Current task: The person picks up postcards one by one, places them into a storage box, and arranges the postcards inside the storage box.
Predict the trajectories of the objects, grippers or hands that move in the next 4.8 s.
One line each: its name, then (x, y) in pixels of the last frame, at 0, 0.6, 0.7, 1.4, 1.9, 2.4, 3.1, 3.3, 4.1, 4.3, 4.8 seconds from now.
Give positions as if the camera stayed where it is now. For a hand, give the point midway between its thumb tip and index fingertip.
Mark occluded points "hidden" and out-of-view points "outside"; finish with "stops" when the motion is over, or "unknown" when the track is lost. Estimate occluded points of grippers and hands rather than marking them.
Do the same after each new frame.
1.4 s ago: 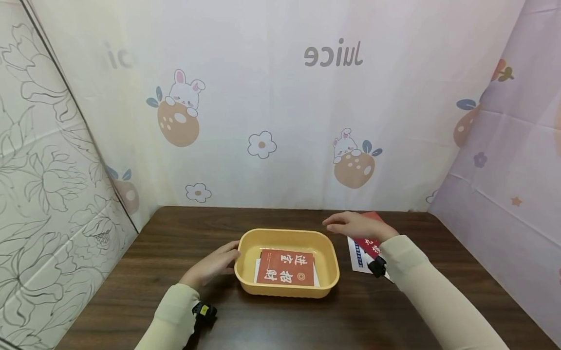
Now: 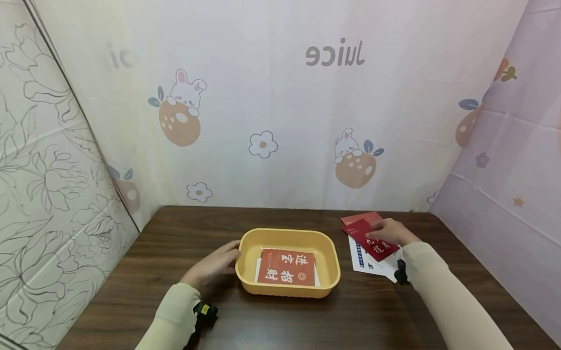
dark red postcard with white calligraphy: (372, 240) (371, 239) (371, 239) (372, 239) (372, 238) (370, 234) (375, 233) (376, 233) (368, 229) (366, 228) (361, 223)
right hand: (380, 234) (385, 237) (385, 237) (386, 238) (388, 237) (390, 229) (395, 223) (394, 221) (386, 214) (384, 212) (378, 207)

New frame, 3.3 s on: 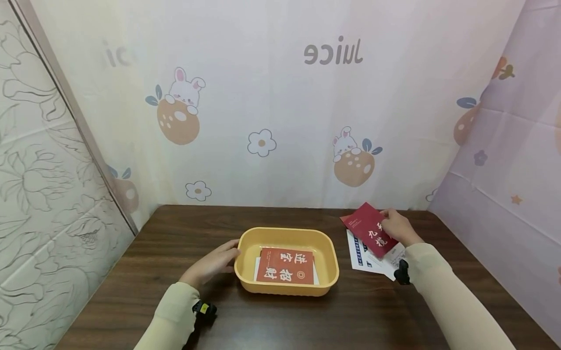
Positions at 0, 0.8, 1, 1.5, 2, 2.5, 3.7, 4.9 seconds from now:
dark red postcard with white calligraphy: (373, 230) (365, 226) (363, 226) (359, 221) (339, 223) (325, 226) (296, 247) (287, 264)
right hand: (393, 219) (384, 212) (382, 211) (376, 205) (356, 206) (341, 208) (304, 231) (294, 246)

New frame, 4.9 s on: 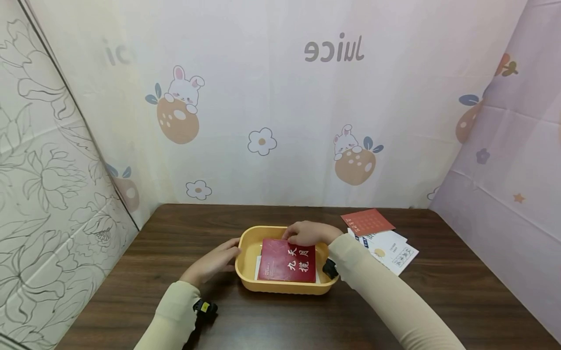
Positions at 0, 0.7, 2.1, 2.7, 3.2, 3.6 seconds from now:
right hand: (294, 244) (293, 246) (375, 227) (388, 234) (383, 229) (385, 229)

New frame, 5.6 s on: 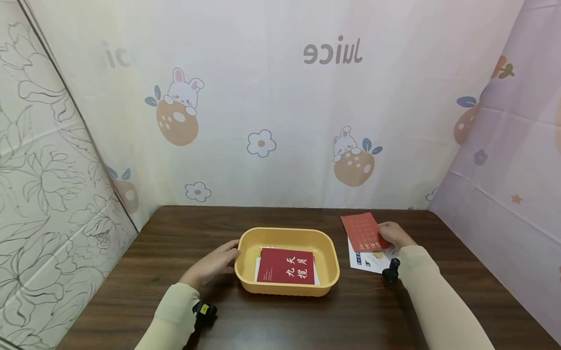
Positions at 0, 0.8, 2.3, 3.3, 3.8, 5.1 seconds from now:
coral red patterned postcard: (365, 232) (357, 223) (323, 222) (299, 242) (292, 249) (286, 263)
right hand: (387, 229) (380, 215) (343, 206) (312, 225) (301, 232) (293, 245)

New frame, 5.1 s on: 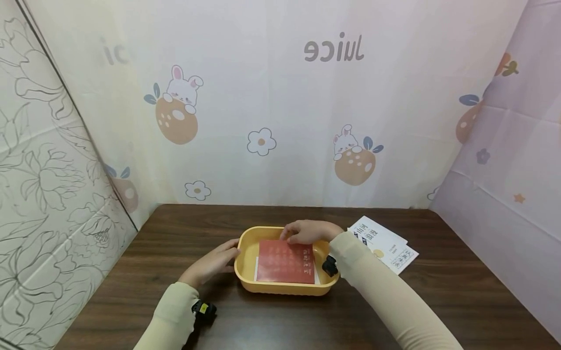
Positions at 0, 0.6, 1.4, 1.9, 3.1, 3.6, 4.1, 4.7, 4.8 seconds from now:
right hand: (293, 244) (291, 249) (310, 234) (350, 224) (396, 234) stops

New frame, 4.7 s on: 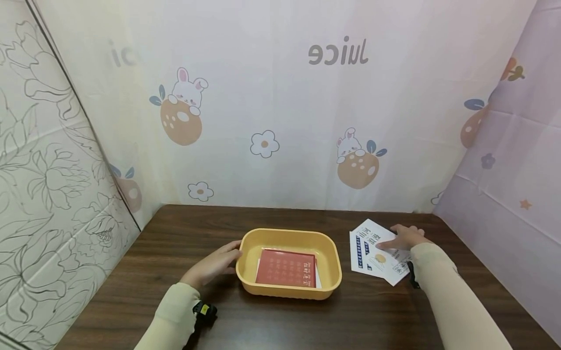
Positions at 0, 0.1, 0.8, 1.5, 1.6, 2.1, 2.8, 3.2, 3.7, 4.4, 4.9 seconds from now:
white postcard with large dark characters: (380, 236) (380, 236) (380, 233) (383, 235) (382, 233) (379, 230) (370, 224) (358, 221) (346, 221) (325, 227) (309, 235)
right hand: (397, 239) (396, 240) (399, 238) (405, 224) (405, 222) (403, 218) (392, 212) (379, 207) (365, 207) (340, 212) (322, 219)

